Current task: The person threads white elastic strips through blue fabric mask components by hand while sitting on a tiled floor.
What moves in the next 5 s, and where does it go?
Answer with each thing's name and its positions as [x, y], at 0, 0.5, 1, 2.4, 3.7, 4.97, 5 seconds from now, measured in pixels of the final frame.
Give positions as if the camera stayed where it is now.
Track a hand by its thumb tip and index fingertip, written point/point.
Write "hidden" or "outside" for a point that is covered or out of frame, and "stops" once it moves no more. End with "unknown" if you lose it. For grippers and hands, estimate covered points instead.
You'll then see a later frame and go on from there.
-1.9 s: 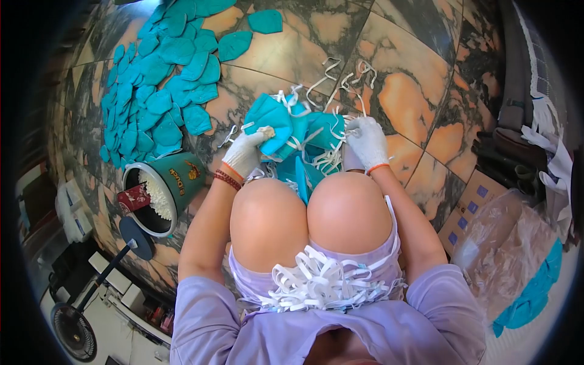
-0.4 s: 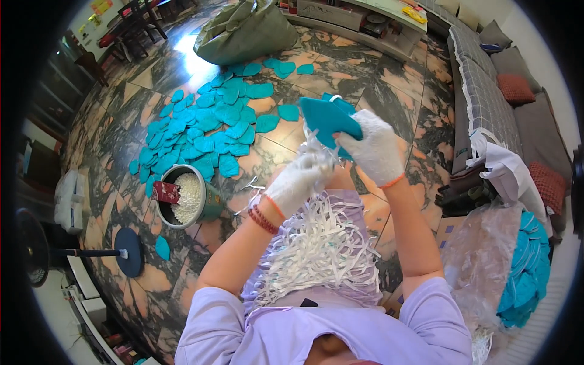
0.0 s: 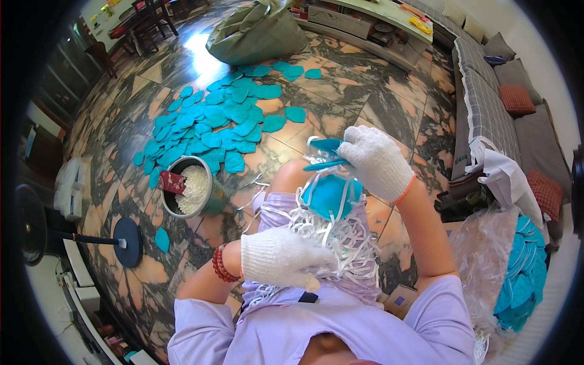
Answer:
stack of teal masks: [327, 155] [337, 156] [353, 138] [348, 172] [370, 193] [359, 145] [356, 148]
teal mask with white straps: [330, 194] [326, 208] [326, 208] [326, 208] [326, 208] hidden hidden
left hand: [316, 280]/[322, 270] [305, 171]/[301, 123] [327, 155]/[335, 154] [324, 219]/[327, 206] [329, 220]/[323, 191] [308, 180]/[302, 179] [311, 179]/[305, 177]
right hand: [346, 164]/[346, 157] [363, 176]/[359, 156] [356, 164]/[356, 137] [345, 189]/[342, 176] [353, 217]/[353, 204] [373, 147]/[373, 132] [370, 147]/[372, 133]

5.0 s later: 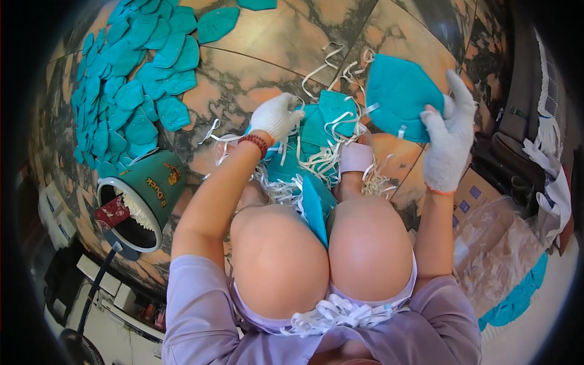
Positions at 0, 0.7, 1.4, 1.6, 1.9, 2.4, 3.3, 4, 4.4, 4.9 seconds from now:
stack of teal masks: [402, 98] [341, 104] [344, 125] [333, 114] [409, 291] outside [359, 364] outside [386, 360] [452, 327]
left hand: [303, 113]/[293, 104] [321, 126]/[313, 119] [320, 136]/[319, 122] [292, 131]/[278, 103] [341, 309]/[344, 302] unknown
right hand: [433, 109]/[444, 77] [329, 126]/[337, 116] [380, 135]/[373, 126] [376, 156]/[372, 148] [470, 237]/[521, 165] [374, 364]/[375, 346] [330, 362]/[332, 353] outside [368, 362]/[356, 353] [422, 338]/[410, 320]

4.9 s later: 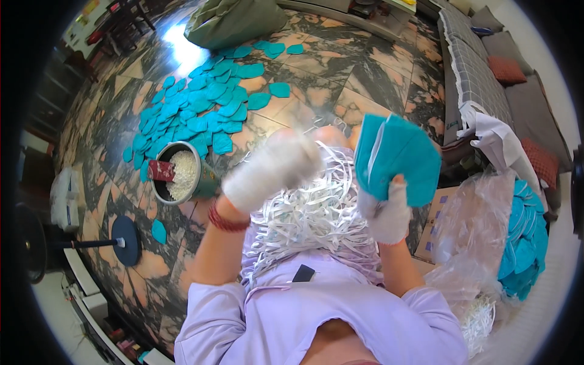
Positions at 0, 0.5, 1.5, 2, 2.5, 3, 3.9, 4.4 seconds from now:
stack of teal masks: [397, 159] [330, 145] [361, 130] [336, 132] [356, 155] [289, 298] [319, 118] [239, 113]
left hand: [304, 153]/[308, 157] [338, 170]/[323, 134] [302, 138]/[289, 128] [315, 178]/[321, 176] [280, 118]/[292, 133] [232, 106]/[241, 108] [287, 122]/[288, 126] [231, 126]/[230, 127]
right hand: [386, 183]/[369, 179] [315, 183]/[325, 175] [357, 145]/[355, 139] [332, 150]/[334, 133] [350, 176]/[353, 151] [310, 244]/[313, 240] [332, 126]/[329, 123] [327, 150]/[330, 153]

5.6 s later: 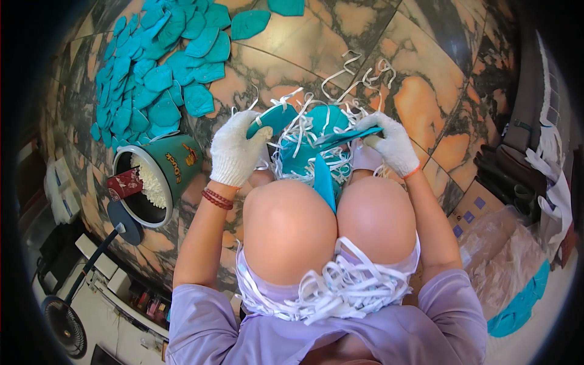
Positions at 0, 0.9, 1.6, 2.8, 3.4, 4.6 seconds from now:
stack of teal masks: [310, 130] [369, 296] outside outside [408, 364] outside
left hand: [267, 131]/[259, 121] [330, 296]/[336, 249] outside/[200, 325] outside [343, 327]/[348, 300] [271, 351]/[315, 323]
right hand: [366, 140]/[361, 128] [434, 264]/[445, 271] [420, 339]/[441, 329] [442, 342]/[455, 309] [408, 342]/[413, 327] [403, 348]/[395, 339]

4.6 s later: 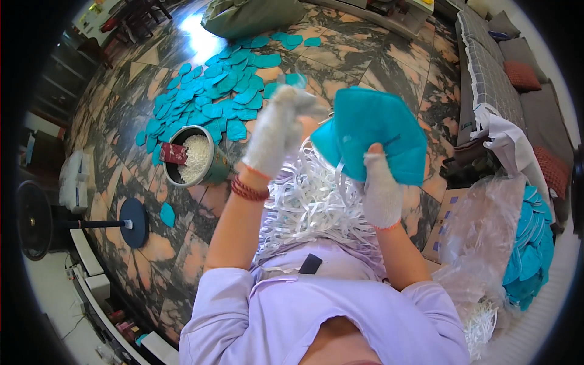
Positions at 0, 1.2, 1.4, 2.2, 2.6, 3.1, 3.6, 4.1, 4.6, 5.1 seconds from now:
stack of teal masks: [372, 135] [345, 133] [330, 126] [363, 130] [371, 129] [343, 167] [405, 149] [380, 136] [321, 250] [379, 139]
bunch of white elastic strips: hidden [302, 176] [304, 173] [314, 158] [336, 168] [309, 144] [341, 144] [335, 160] [247, 95] [333, 160]
left hand: [288, 93]/[304, 105] [362, 192]/[335, 144] [327, 148]/[324, 138] [339, 160]/[334, 153] [338, 176]/[345, 190] [298, 105]/[305, 110] [349, 156]/[351, 156] [347, 162]/[355, 173] [251, 90]/[254, 99] [354, 165]/[359, 181]
right hand: [369, 151]/[361, 151] [333, 158]/[343, 155] [323, 172]/[339, 163] [360, 138]/[361, 128] [363, 136]/[365, 125] [322, 186]/[325, 177] [385, 169]/[388, 152] [369, 151]/[371, 137] [345, 210]/[354, 196] [408, 141]/[392, 163]

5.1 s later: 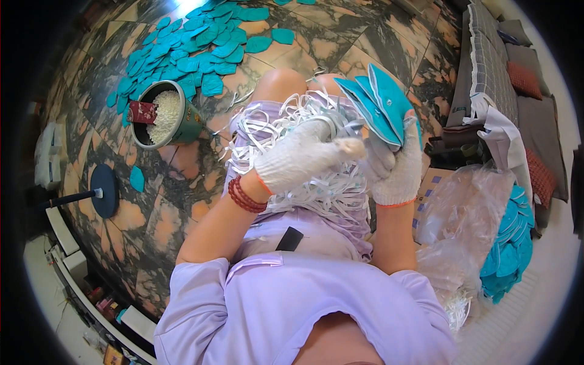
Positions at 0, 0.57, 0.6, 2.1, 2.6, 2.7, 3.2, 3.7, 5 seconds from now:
stack of teal masks: [380, 107] [395, 163] [407, 156] [237, 71] hidden hidden hidden hidden hidden
stack of teal masks: hidden hidden hidden hidden [296, 108] [296, 108] [290, 124] [298, 109] [314, 118]
bunch of white elastic strips: [324, 123] [228, 44] [246, 60] hidden hidden hidden hidden hidden hidden
left hand: [349, 132]/[351, 150] [254, 71]/[253, 68] [284, 86]/[279, 76] [222, 76]/[218, 78] [261, 104]/[261, 108] [267, 120]/[263, 120] [276, 133]/[268, 118] [273, 127]/[269, 125] [304, 163]/[304, 114]
right hand: [412, 114]/[392, 136] [380, 182]/[368, 176] [401, 172]/[383, 170] [331, 182]/[317, 173] [326, 93]/[325, 95] [314, 103]/[314, 104] [303, 121]/[301, 117] [319, 109]/[316, 100] [337, 136]/[337, 126]

